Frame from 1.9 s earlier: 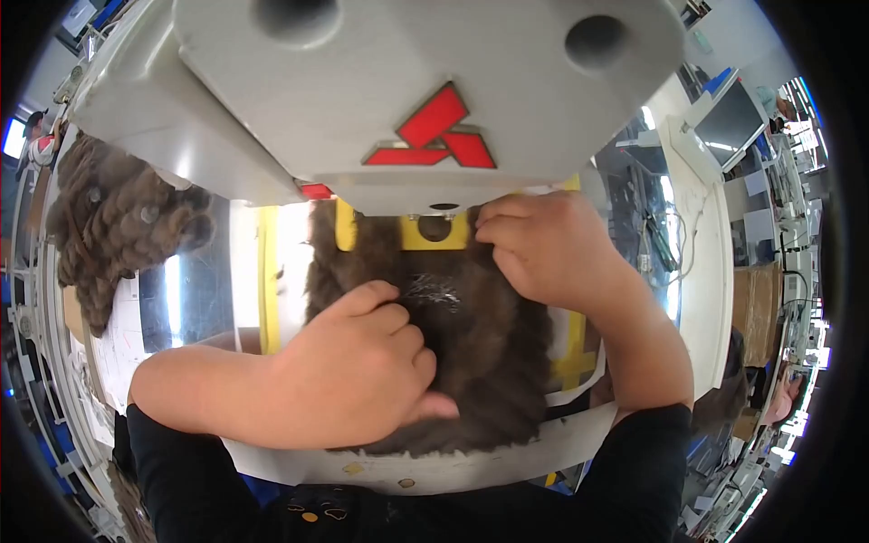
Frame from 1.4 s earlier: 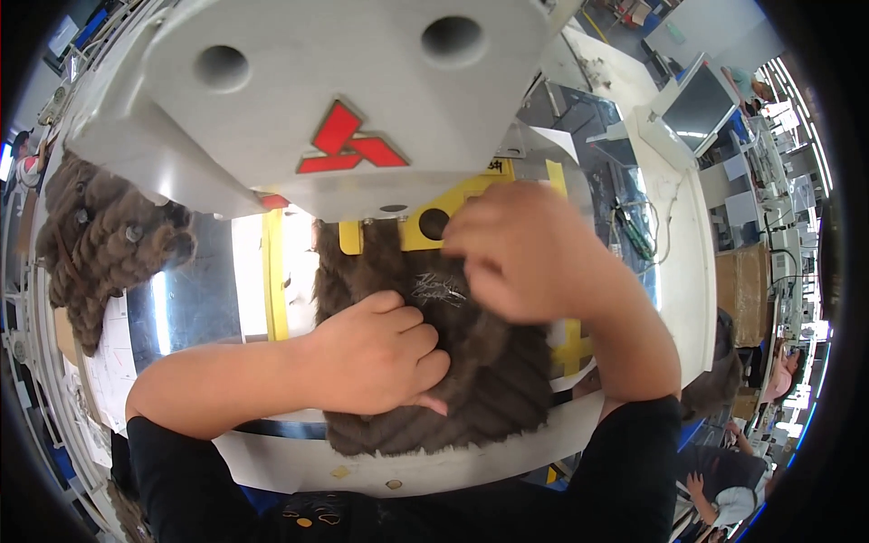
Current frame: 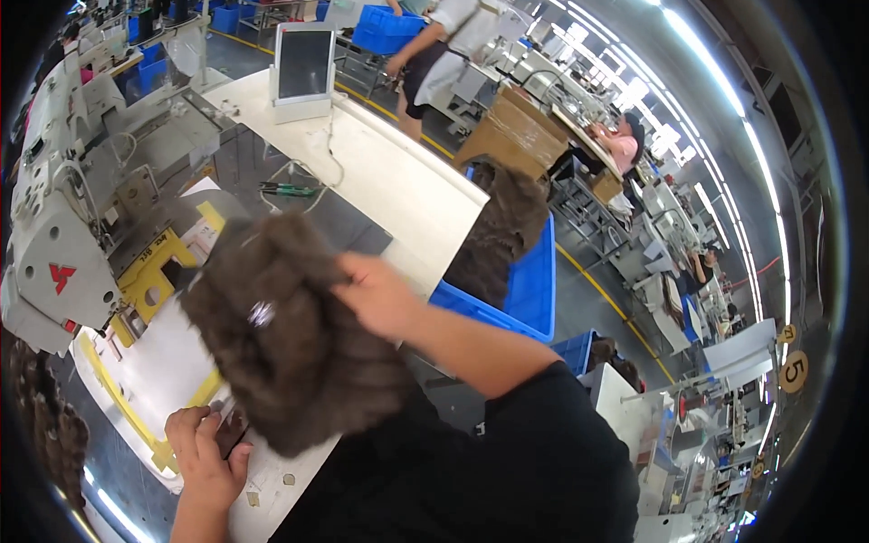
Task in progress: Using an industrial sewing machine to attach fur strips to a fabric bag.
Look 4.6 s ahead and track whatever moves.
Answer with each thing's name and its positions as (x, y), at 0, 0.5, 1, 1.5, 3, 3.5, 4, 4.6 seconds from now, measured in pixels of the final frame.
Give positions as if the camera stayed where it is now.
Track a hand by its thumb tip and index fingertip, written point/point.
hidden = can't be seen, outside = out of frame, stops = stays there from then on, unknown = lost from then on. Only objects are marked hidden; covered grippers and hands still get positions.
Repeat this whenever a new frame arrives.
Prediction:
brown fur bag panel with fur handle: (288, 333) (525, 233) (472, 251) stops
left hand: (252, 446)/(215, 419) (245, 435)/(213, 410) (243, 433)/(212, 410) (259, 423)/(231, 404) unknown
right hand: (333, 290)/(316, 279) (555, 209)/(542, 198) (519, 233)/(515, 228) (398, 232)/(397, 229) (276, 311)/(270, 309) (275, 310)/(272, 308) (277, 313)/(273, 311) (274, 319)/(269, 314)

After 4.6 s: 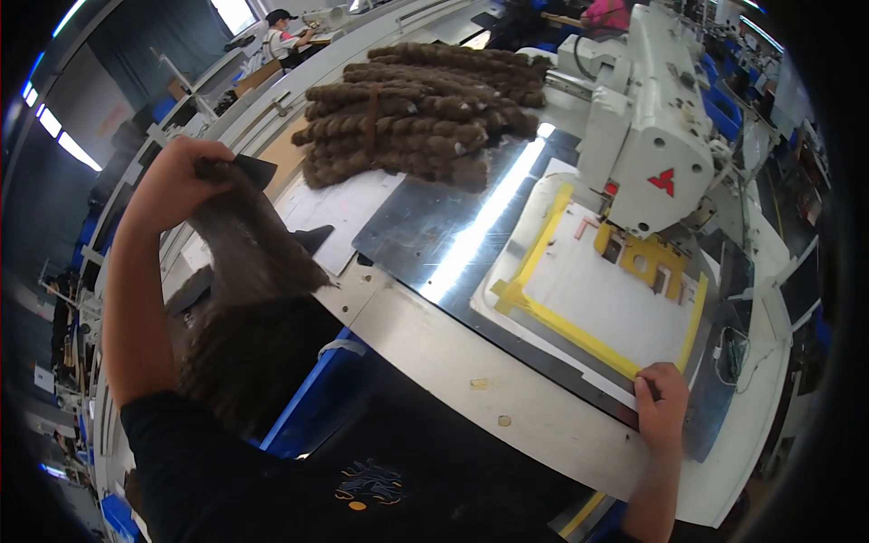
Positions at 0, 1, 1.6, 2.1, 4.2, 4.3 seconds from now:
brown fur bag panel with black straps: (251, 244) (570, 399) (548, 384) (540, 389) (579, 353) (578, 352)
left hand: (224, 187)/(225, 162) (558, 322)/(582, 280) (545, 319)/(555, 299) (542, 330)/(562, 305) (555, 269)/(549, 254) (555, 271)/(549, 256)
right hand: (642, 384)/(645, 378) (662, 388)/(677, 341) (677, 302)/(687, 276) (616, 373)/(612, 363) (664, 354)/(669, 342) (664, 355)/(669, 341)

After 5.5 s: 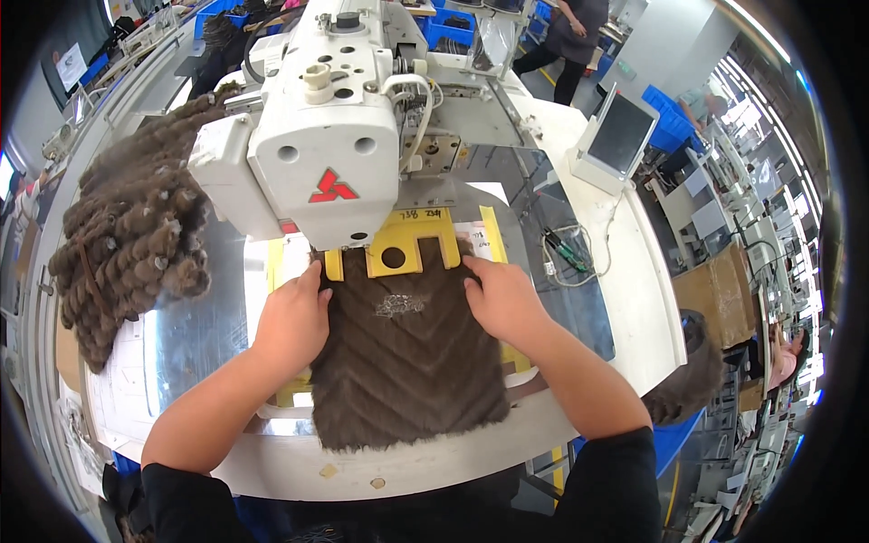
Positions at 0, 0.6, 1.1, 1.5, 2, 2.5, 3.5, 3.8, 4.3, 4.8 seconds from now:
left hand: (325, 295)/(317, 267) (316, 296)/(309, 266) (316, 299)/(314, 277) (326, 298)/(313, 286) (324, 300)/(325, 279) (318, 287)/(321, 264) (315, 286)/(316, 263) (313, 287)/(316, 264) (327, 285)/(327, 265) (334, 286)/(331, 276)
right hand: (472, 280)/(469, 262) (468, 280)/(470, 242) (466, 286)/(465, 256) (479, 279)/(470, 250) (486, 279)/(475, 250) (477, 270)/(471, 248) (475, 269)/(468, 241) (476, 270)/(467, 240) (482, 269)/(473, 236) (489, 269)/(478, 234)

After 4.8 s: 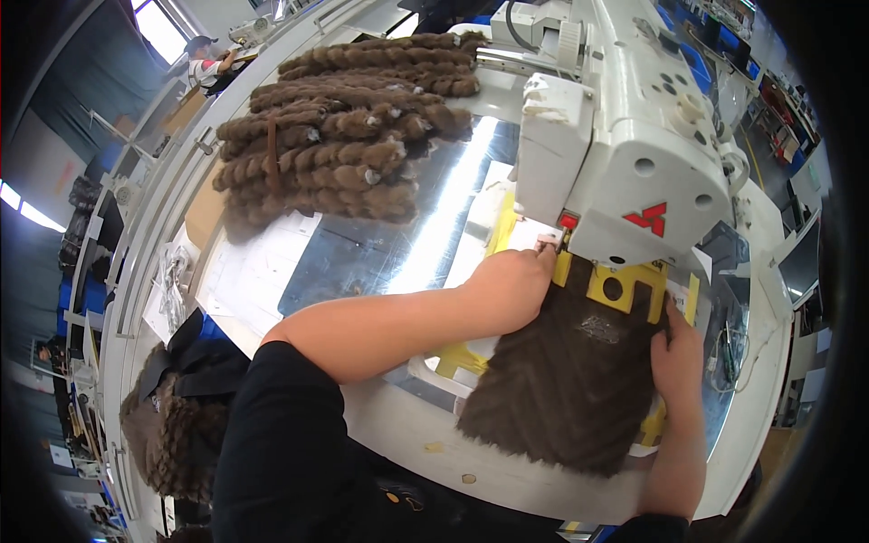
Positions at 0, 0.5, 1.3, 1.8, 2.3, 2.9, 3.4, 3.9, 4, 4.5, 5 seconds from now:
brown fur strip: hidden hidden (465, 171) (573, 272) (579, 338) (548, 412) (557, 464) (567, 431) (560, 430) (551, 429) (563, 442)
left hand: (534, 282)/(535, 271) (518, 258)/(519, 238) (448, 198)/(457, 172) (534, 104)/(500, 49) (560, 336)/(567, 281) (562, 339)/(577, 323) (559, 385)/(595, 378) (582, 372)/(597, 327) (579, 359)/(595, 312) (554, 384)/(554, 350) (571, 375)/(582, 363)
right hand: (664, 335)/(669, 297) (660, 332)/(665, 294) (651, 327)/(666, 293) (596, 397)/(621, 340) (643, 406)/(643, 391) (541, 435)/(566, 398) (615, 411)/(626, 403) (550, 417)/(582, 387) (536, 419)/(569, 404) (539, 417)/(557, 406) (579, 395)/(602, 351)

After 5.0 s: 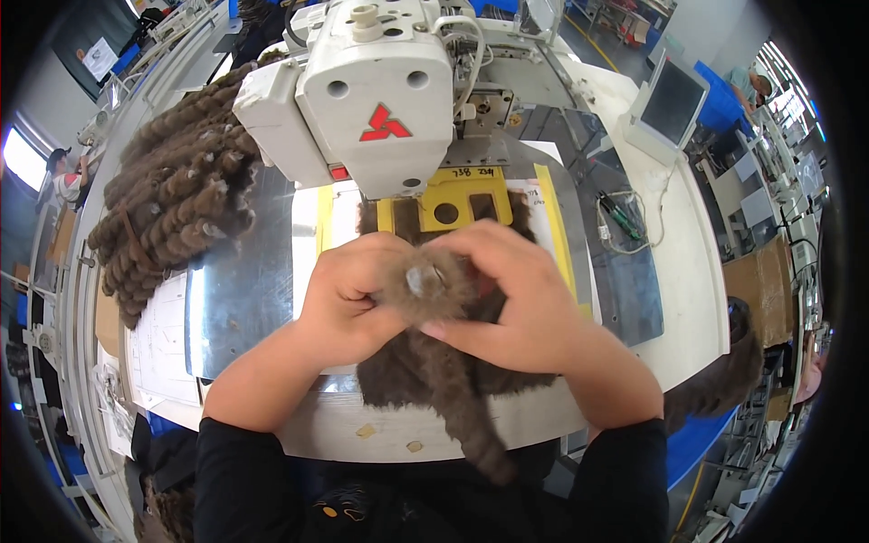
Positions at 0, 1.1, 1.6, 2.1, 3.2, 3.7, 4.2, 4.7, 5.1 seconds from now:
brown fur strip: (451, 373) (437, 337) (420, 337) (413, 323) stops
left hand: (427, 308)/(427, 291) (420, 291)/(446, 262) (390, 272)/(414, 234) (397, 257)/(410, 232) (399, 263)/(411, 239) (392, 264)/(409, 237) (394, 267)/(407, 243) (390, 267)/(408, 240) (393, 267)/(416, 234)
right hand: (437, 321)/(436, 271) (447, 214)/(455, 216) (420, 216)/(425, 196) (424, 202)/(424, 184) (445, 240)/(420, 224) (437, 234)/(423, 226) (439, 238)/(432, 231) (445, 236)/(433, 228) (451, 234)/(440, 228)

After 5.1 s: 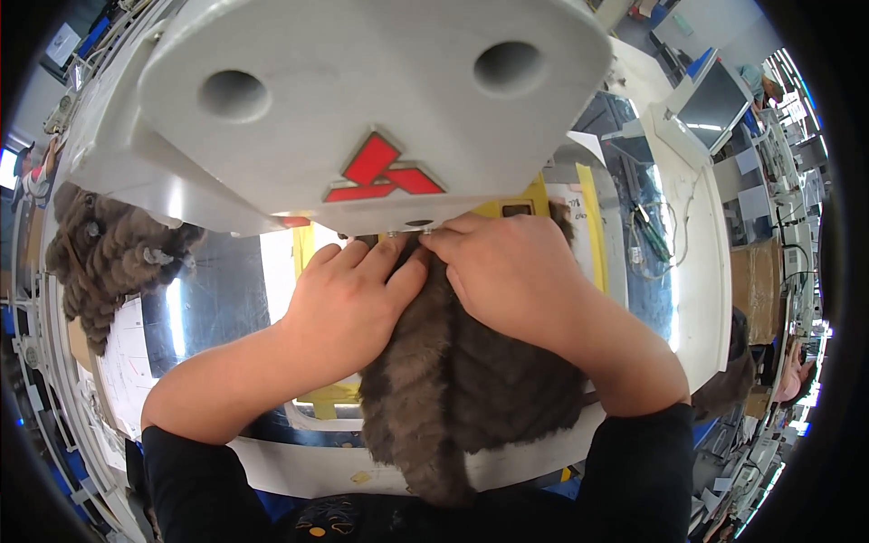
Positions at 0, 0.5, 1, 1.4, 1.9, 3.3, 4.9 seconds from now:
brown fur strip: (415, 372) (433, 370) (435, 371) (436, 365) (442, 354) (405, 366) (407, 379)
left hand: (382, 297)/(412, 254) (391, 339)/(432, 288) (401, 333)/(433, 285) (398, 316)/(426, 270) (387, 300)/(428, 241) (353, 312)/(379, 251) (344, 357)/(384, 281)
right hand: (458, 258)/(443, 246) (470, 251)/(445, 238) (473, 234)/(447, 230) (470, 218)/(444, 216) (467, 196)/(448, 193) (442, 255)/(417, 245) (451, 281)/(442, 286)

